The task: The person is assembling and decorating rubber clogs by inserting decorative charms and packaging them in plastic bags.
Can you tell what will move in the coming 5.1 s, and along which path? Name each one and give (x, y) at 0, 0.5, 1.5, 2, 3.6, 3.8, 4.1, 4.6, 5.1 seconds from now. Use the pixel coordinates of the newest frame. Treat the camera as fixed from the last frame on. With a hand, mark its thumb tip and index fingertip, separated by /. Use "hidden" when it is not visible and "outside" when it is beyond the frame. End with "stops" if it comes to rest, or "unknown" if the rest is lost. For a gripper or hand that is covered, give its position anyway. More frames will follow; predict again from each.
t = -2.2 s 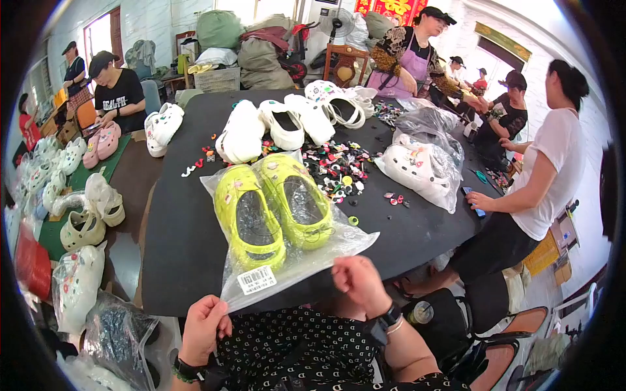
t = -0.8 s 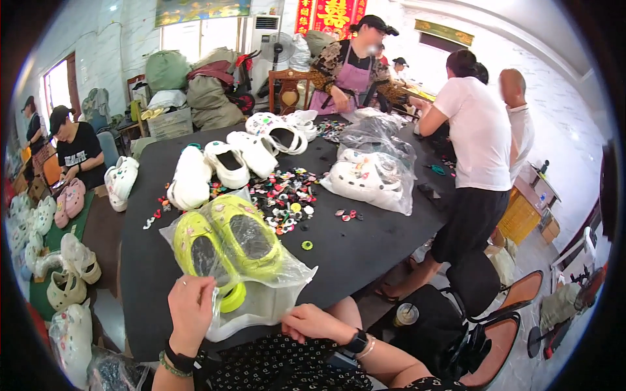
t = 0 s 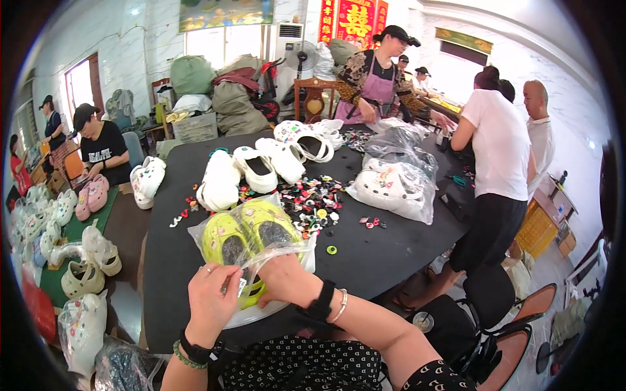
lime green clog (left foot): (227, 249) (233, 255) (242, 340) (267, 340) (271, 308) (308, 289) (286, 249) (244, 244) (244, 244)
lime green clog (right foot): (271, 229) (277, 235) (280, 286) (300, 291) (307, 271) (355, 269) (337, 262) (294, 259) (294, 259)
clear plastic bag with barcode label: (252, 254) (259, 264) (270, 310) (182, 279) (191, 248) (133, 246) (130, 251) (136, 262) (170, 261)
left hand: (238, 275)/(236, 271) (228, 282)/(227, 276) (211, 283)/(223, 290) (118, 236)/(122, 244) (163, 248)/(170, 242) (118, 249)/(122, 241) (110, 254)/(104, 234) (112, 270)/(94, 248) (187, 288)/(174, 264)
right hand: (265, 303)/(256, 268) (271, 312)/(265, 287) (357, 387)/(334, 364) outside/(377, 359) (363, 380)/(375, 333) (373, 358)/(382, 318) (288, 289)/(306, 262) (246, 310)/(235, 257) (227, 344)/(231, 275)

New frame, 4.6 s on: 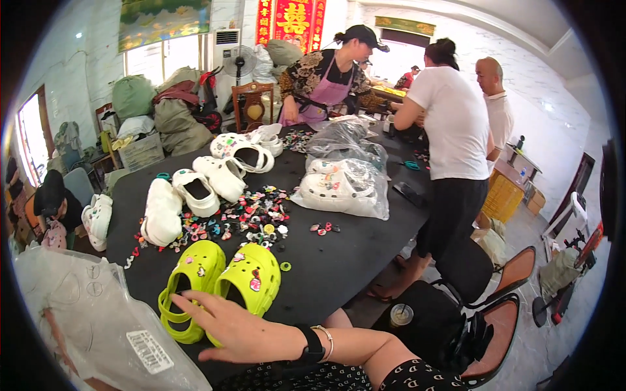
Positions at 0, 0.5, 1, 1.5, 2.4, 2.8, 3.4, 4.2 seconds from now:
clear plastic bag with barcode label: (98, 318) (120, 318) (194, 278) (197, 355) (223, 336) (182, 330) (126, 278) (187, 296)
left hand: (80, 331)/(59, 311) (149, 337)/(130, 314) (169, 353)/(144, 319) (210, 363)/(180, 322) (222, 366)/(222, 333) (180, 353)/(178, 320) (119, 291)/(106, 263) (172, 294)/(178, 289)
right hand: (208, 351)/(180, 301) outside/(169, 335) (242, 320)/(232, 298) (228, 388)/(203, 352) (250, 353)/(241, 348) (228, 383)/(200, 366) (186, 310)/(176, 292) (219, 353)/(210, 346)

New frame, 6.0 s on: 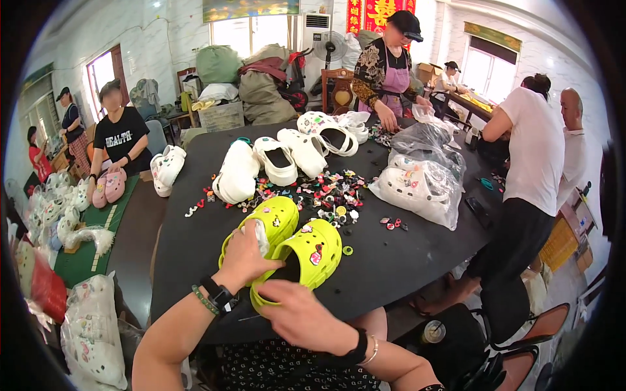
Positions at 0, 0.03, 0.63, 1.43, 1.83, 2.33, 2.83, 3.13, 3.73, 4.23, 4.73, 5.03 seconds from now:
lime green clog (left foot): (266, 227) (266, 227) (252, 240) (243, 244) stops
lime green clog (right foot): (301, 262) (301, 263) (244, 288) (243, 288) (239, 291) (241, 294) (235, 293) (235, 295) (238, 293) (231, 297) stops
clear plastic bag with barcode label: (258, 235) (259, 235) (223, 247) (210, 240) stops
small brown oval charm: hidden hidden hidden hidden (337, 232) (298, 262) hidden hidden hidden hidden hidden hidden
left hand: (278, 261)/(256, 223) (277, 261)/(256, 224) (223, 267)/(230, 242) (219, 281)/(217, 284) (250, 276)/(248, 276) (248, 298)/(251, 286) (249, 308)/(249, 294) (242, 313)/(241, 301) (241, 308)/(240, 302) (244, 312)/(242, 296) (245, 314)/(246, 303) (250, 314)/(249, 303)
right hand: (277, 317)/(265, 306) (283, 313)/(271, 301) (286, 335)/(288, 300) (342, 247)/(341, 226) (337, 240)/(340, 230) (302, 264)/(301, 257) (262, 309)/(253, 302) (252, 314)/(247, 307) (253, 311)/(248, 301) (250, 294)/(228, 265) (253, 302)/(224, 269) (254, 304)/(227, 271)

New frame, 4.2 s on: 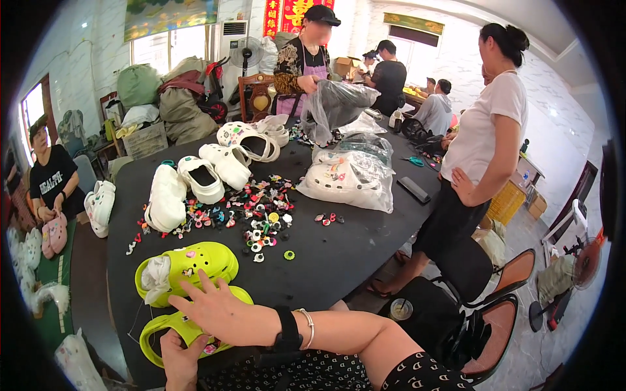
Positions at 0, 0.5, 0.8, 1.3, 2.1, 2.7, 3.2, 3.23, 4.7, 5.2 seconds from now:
lime green clog (right foot): (191, 327) (191, 331) (193, 328) (197, 320) stops
small decorative charm: hidden hidden hidden hidden hidden (266, 242) (225, 253) (221, 258) hidden (202, 263)
left hand: (208, 339)/(201, 325) (210, 341)/(207, 330) (215, 340)/(210, 330) (200, 317)/(194, 317) (185, 271)/(167, 258) (193, 270)/(178, 272) (196, 279)/(182, 283) (196, 278)/(181, 284) (205, 273)/(194, 274) (204, 271)/(193, 273)
right hand: (208, 320)/(178, 296) (213, 328)/(175, 301) (215, 329)/(179, 303) (235, 326)/(216, 295) (295, 258)/(295, 249) (273, 248)/(272, 238) (235, 251)/(234, 247) (232, 256)/(230, 252) (229, 270)/(203, 240) (225, 268)/(224, 260)

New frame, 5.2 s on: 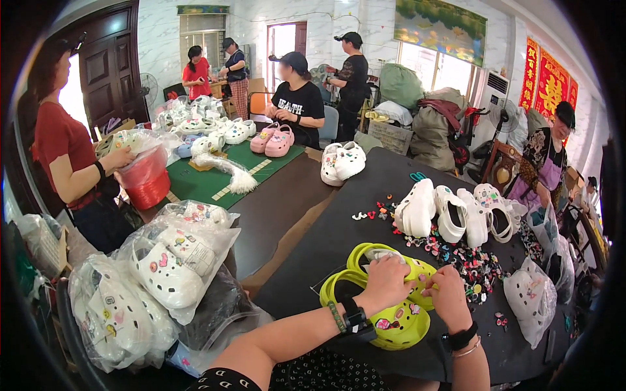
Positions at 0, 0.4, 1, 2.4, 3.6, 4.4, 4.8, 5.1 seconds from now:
left hand: (412, 284)/(403, 278) (413, 284)/(403, 278) (413, 286)/(403, 280) (407, 286)/(393, 281) (406, 286)/(391, 281) (401, 270)/(393, 256) (353, 286)/(377, 263) (359, 289)/(361, 280)
right hand: (424, 295)/(430, 289) (428, 296)/(431, 290) (424, 297)/(431, 258) (417, 298)/(431, 254) (409, 289)/(422, 264) (440, 319)/(452, 301) (433, 331)/(440, 320) (434, 332)/(440, 322)

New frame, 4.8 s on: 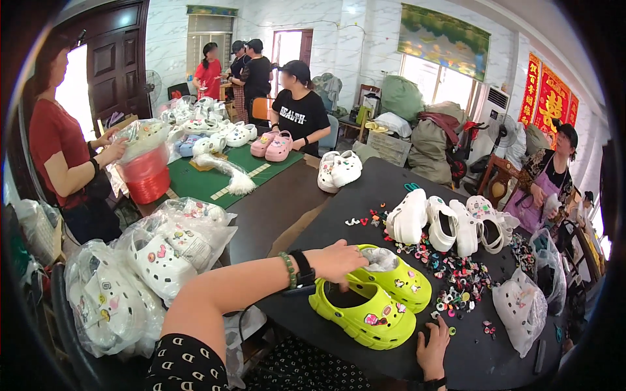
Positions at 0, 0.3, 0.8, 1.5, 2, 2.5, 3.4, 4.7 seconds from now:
lime green clog (left foot): (389, 277) (385, 276) (312, 212) (244, 195) (245, 201) stops
lime green clog (right foot): (364, 313) (364, 316) (323, 246) (293, 201) stops
clear plastic bag with barcode label: (379, 259) (371, 268) (298, 207) (245, 193) stops
pair of white clogs in a plastic bag: (196, 215) (196, 215) (196, 215) (196, 215) (192, 220) (189, 245) (378, 306) (371, 304)
left hand: (343, 288)/(367, 267) (349, 292)/(351, 283) (301, 235)/(293, 225) (260, 217)/(257, 210) (187, 224)/(163, 219) (175, 205)/(170, 205) (390, 275)/(382, 268) (311, 309)/(312, 313)
right hand: (421, 337)/(428, 327) (421, 339)/(428, 329) (424, 337)/(432, 328) (429, 334)/(434, 327) (425, 337)/(430, 329) (418, 339)/(426, 329) (426, 340)/(429, 345) (388, 347)/(366, 351)

